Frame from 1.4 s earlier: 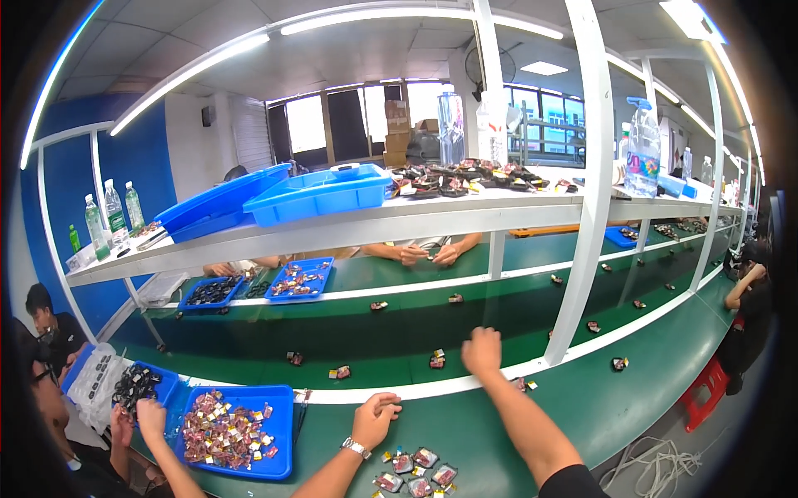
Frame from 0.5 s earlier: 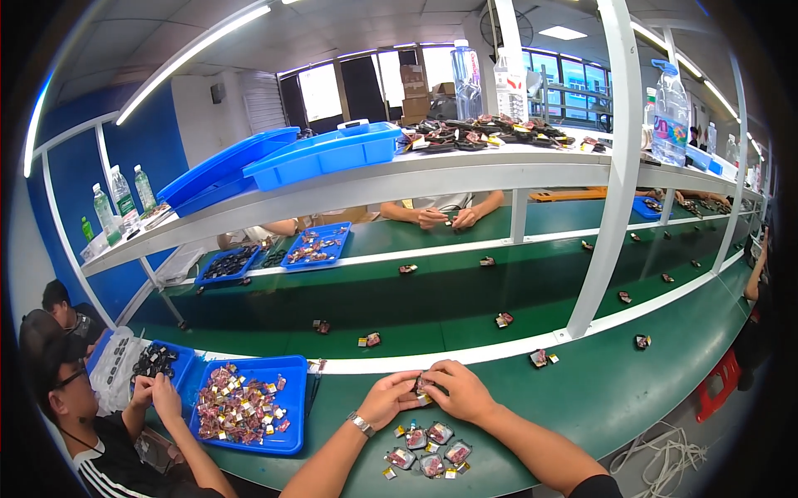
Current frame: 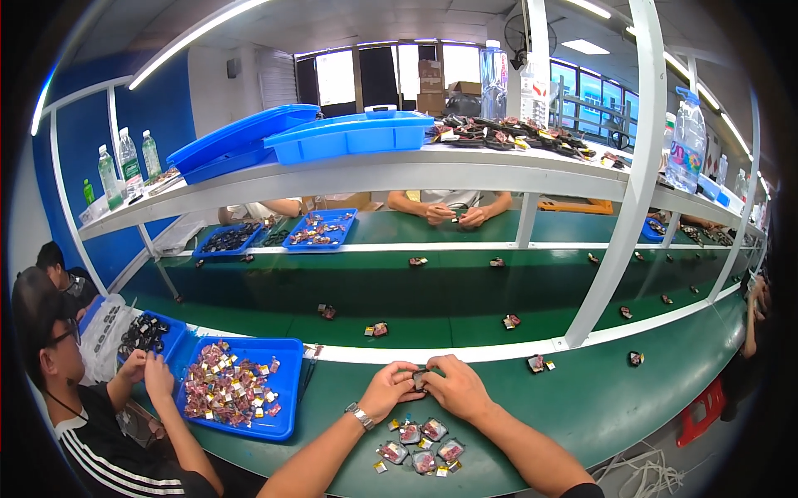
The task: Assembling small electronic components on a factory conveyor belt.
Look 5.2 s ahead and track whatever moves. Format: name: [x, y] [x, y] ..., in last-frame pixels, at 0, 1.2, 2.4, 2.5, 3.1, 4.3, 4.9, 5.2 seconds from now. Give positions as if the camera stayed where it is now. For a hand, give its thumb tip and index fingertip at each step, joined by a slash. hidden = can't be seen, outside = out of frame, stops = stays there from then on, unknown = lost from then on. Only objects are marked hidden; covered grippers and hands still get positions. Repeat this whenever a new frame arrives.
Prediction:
left hand: [413, 382]/[418, 368] [409, 384]/[416, 371] [412, 380]/[416, 370] [412, 380]/[416, 370] [411, 379]/[417, 368] [416, 383]/[421, 369] [430, 375]/[434, 360] [406, 373]/[406, 355]
right hand: [430, 387]/[426, 380] [420, 390]/[419, 383] [420, 388]/[416, 380] [419, 387]/[416, 379] [423, 384]/[423, 376] [425, 380]/[427, 376] [433, 387]/[435, 367] [425, 373]/[428, 354]

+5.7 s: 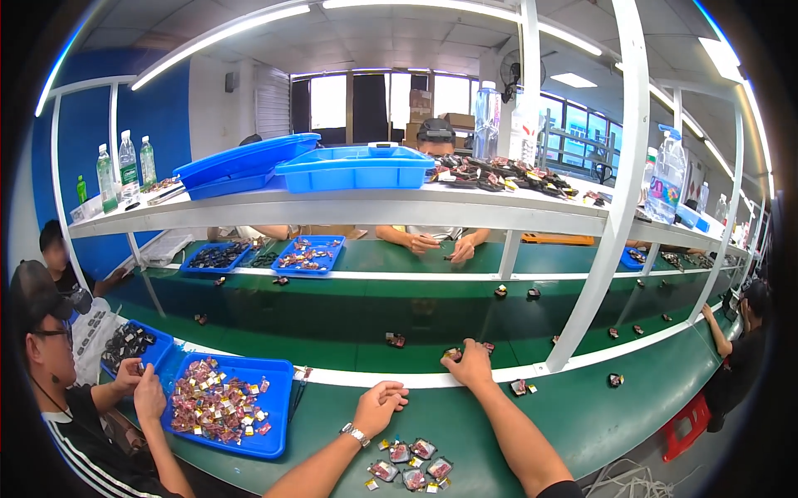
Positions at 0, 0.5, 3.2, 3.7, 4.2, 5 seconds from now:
small black-cased circuit module: [486, 347] [555, 329] stops
small black-cased circuit module: [454, 355] [413, 408] hidden hidden hidden [416, 400]
left hand: [398, 396]/[401, 386] [401, 395]/[414, 402] unknown
right hand: [452, 358]/[469, 344] [423, 416]/[417, 379] unknown

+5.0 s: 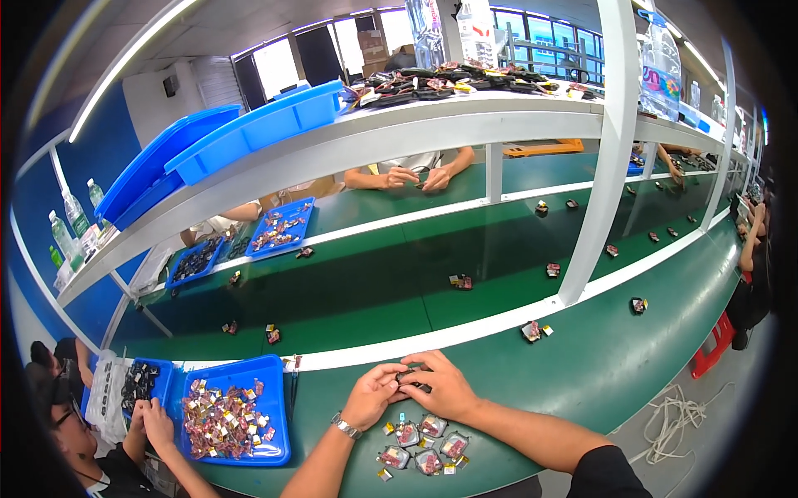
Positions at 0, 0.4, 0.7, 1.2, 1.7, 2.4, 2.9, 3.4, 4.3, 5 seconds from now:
small black-cased circuit module: [405, 378] [404, 377] [403, 376] [401, 374] [400, 380] [407, 379] hidden hidden [413, 321] [413, 321]
small black-cased circuit module: [461, 281] [461, 281] [461, 281] [461, 281] [461, 281] [461, 281] hidden hidden [498, 264] [422, 333]
left hand: [397, 381]/[404, 368] [396, 379]/[404, 368] [396, 377]/[402, 366] [395, 375]/[400, 363] [396, 376]/[402, 363] [412, 368]/[418, 359] [425, 357]/[430, 350] [430, 371]/[436, 360] [396, 373]/[400, 362] unknown
right hand: [408, 388]/[406, 381] [407, 387]/[403, 378] [406, 385]/[401, 378] [405, 385]/[398, 376] [410, 381]/[409, 374] [421, 373]/[417, 363] unknown

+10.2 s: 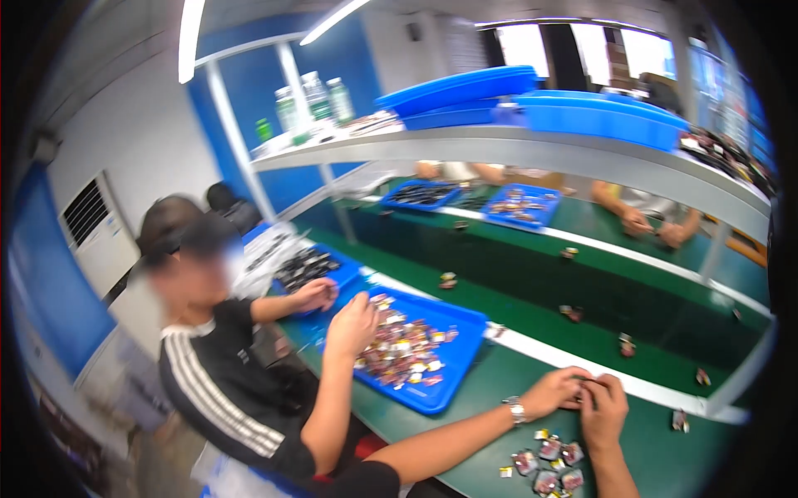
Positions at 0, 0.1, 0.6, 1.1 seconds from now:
small black-cased circuit module: [583, 391] [582, 389] [582, 375] hidden
left hand: [579, 386]/[590, 377] [581, 386]/[593, 377] [567, 375]/[576, 362] [565, 380]/[574, 370]
right hand: [586, 394]/[590, 387] [586, 392]/[589, 386] [587, 377]/[594, 363] [623, 347]/[647, 329]

